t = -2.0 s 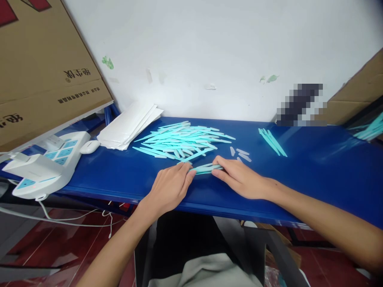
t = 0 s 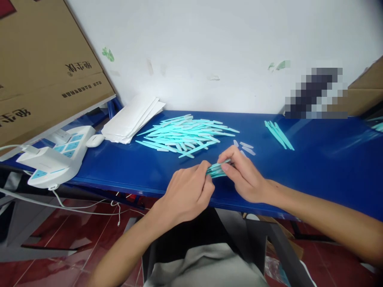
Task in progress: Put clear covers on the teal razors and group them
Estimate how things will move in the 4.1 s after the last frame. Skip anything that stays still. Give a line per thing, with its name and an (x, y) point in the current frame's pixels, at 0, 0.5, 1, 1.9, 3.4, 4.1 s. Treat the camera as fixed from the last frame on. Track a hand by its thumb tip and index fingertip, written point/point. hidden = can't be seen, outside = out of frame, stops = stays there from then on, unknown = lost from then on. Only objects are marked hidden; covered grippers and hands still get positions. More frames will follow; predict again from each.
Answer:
bunch of teal razors: (214, 170) (218, 175) (215, 167) (218, 161) (209, 165) (209, 157)
left hand: (209, 174)/(209, 179) (218, 174)/(214, 188) (215, 176)/(204, 177) (211, 169)/(206, 170) (201, 172)/(198, 169) (201, 159)/(194, 167)
right hand: (222, 163)/(220, 165) (220, 168)/(224, 171) (228, 151)/(229, 157) (228, 145)/(231, 154) (220, 172)/(211, 161) (217, 165)/(228, 166)

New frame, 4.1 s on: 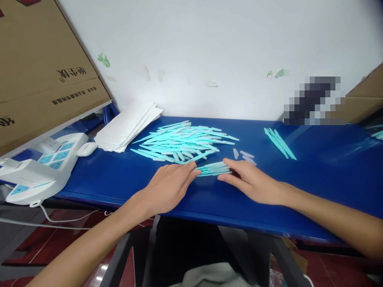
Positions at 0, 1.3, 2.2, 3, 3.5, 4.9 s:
bunch of teal razors: (208, 169) (207, 172) (212, 170) (212, 189) (211, 181) (226, 177)
left hand: (199, 172)/(192, 180) (198, 173)/(191, 188) (203, 176)/(195, 178) (209, 194)/(203, 189) (205, 181)/(193, 192) (231, 182)/(224, 195)
right hand: (217, 179)/(229, 179) (223, 175)/(223, 178) (227, 154)/(234, 174) (222, 175)/(240, 187) (229, 172)/(234, 180) (239, 161)/(238, 170)

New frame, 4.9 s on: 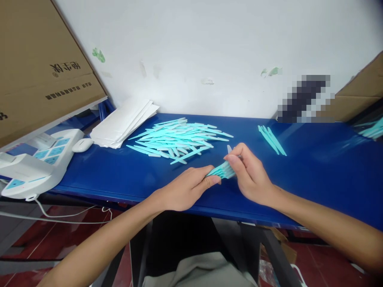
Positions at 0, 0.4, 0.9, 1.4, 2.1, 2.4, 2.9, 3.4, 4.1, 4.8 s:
bunch of teal razors: (218, 171) (210, 172) (205, 173) (210, 163) (212, 166) (211, 166) (213, 170) (214, 172) (210, 168) (217, 165)
left hand: (221, 176)/(216, 188) (212, 173)/(202, 189) (205, 178)/(192, 189) (212, 166)/(205, 184) (214, 167)/(207, 187) (213, 168)/(209, 187) (215, 173)/(219, 188) (213, 174)/(208, 194) (211, 169)/(205, 189) (215, 170)/(208, 188)
right hand: (230, 156)/(229, 165) (219, 172)/(215, 165) (216, 183)/(226, 181) (203, 148)/(215, 156) (209, 146)/(225, 156) (209, 147)/(224, 157) (210, 155)/(221, 161) (213, 149)/(234, 157) (233, 137)/(241, 150) (227, 158)/(242, 170)

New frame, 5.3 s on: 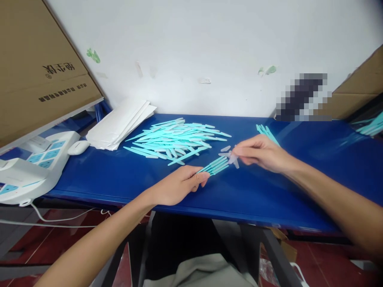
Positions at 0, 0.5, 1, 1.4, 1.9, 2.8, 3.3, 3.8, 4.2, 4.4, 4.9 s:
left hand: (212, 170)/(203, 189) (212, 169)/(204, 188) (210, 169)/(208, 184) (211, 173)/(203, 187) (210, 177)/(205, 190) (204, 172)/(203, 190) (205, 174)/(204, 197) (208, 176)/(204, 196) (207, 172)/(207, 195) (207, 172)/(210, 193) (205, 170)/(213, 189)
right hand: (234, 153)/(237, 163) (230, 156)/(228, 161) (223, 162)/(226, 168) (226, 164)/(231, 172) (226, 166)/(226, 173) (237, 155)/(235, 158) (228, 164)/(222, 162) (225, 168)/(220, 166) (225, 164)/(222, 164) (226, 162)/(222, 162) (229, 158)/(224, 157)

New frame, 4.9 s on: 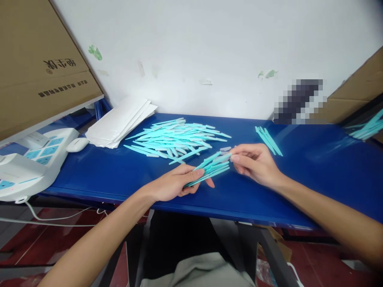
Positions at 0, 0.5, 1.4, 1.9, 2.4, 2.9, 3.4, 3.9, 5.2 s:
bunch of teal razors: (211, 167) (208, 166) (219, 167) (300, 118) (272, 138) (278, 143) stops
bunch of teal razors: hidden hidden hidden hidden hidden hidden (165, 163) (166, 161) (188, 181)
clear razor cover: (224, 158) (246, 135) hidden hidden hidden hidden hidden hidden hidden
left hand: (206, 169)/(213, 188) (206, 169)/(212, 187) (219, 170)/(216, 188) (236, 188)/(242, 190) (169, 160)/(170, 157) (150, 158)/(153, 152) (160, 167)/(164, 159) (158, 162)/(163, 156) (195, 175)/(186, 175)
right hand: (230, 158)/(225, 157) (245, 136)/(246, 142) (215, 174)/(202, 165) (280, 114)/(278, 127) (271, 136)/(275, 139) (282, 125)/(282, 134) (230, 143)/(234, 143) (197, 151)/(201, 152) (204, 185)/(200, 169)

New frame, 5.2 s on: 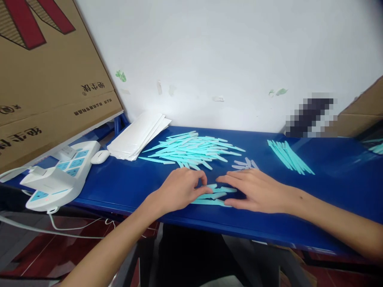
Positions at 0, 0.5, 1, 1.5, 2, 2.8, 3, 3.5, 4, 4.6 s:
bunch of teal razors: (208, 195) (202, 196) (204, 195) (203, 191) (202, 191) (202, 190) (201, 193) (200, 193) (201, 191) (200, 189)
left hand: (216, 190)/(205, 189) (194, 170)/(190, 180) (198, 198)/(198, 187) (197, 188)/(195, 188) (197, 188)/(196, 188) (194, 189)/(200, 189) (194, 191)/(199, 189) (193, 191)/(201, 190) (195, 191)/(198, 189) (188, 193)/(197, 191)
right hand: (224, 200)/(218, 183) (231, 190)/(224, 183) (228, 188)/(226, 186) (227, 199)/(223, 192) (223, 203)/(221, 194) (223, 193)/(224, 191) (223, 196)/(221, 194) (221, 194)/(221, 193) (220, 194)/(217, 188) (219, 193)/(220, 191)

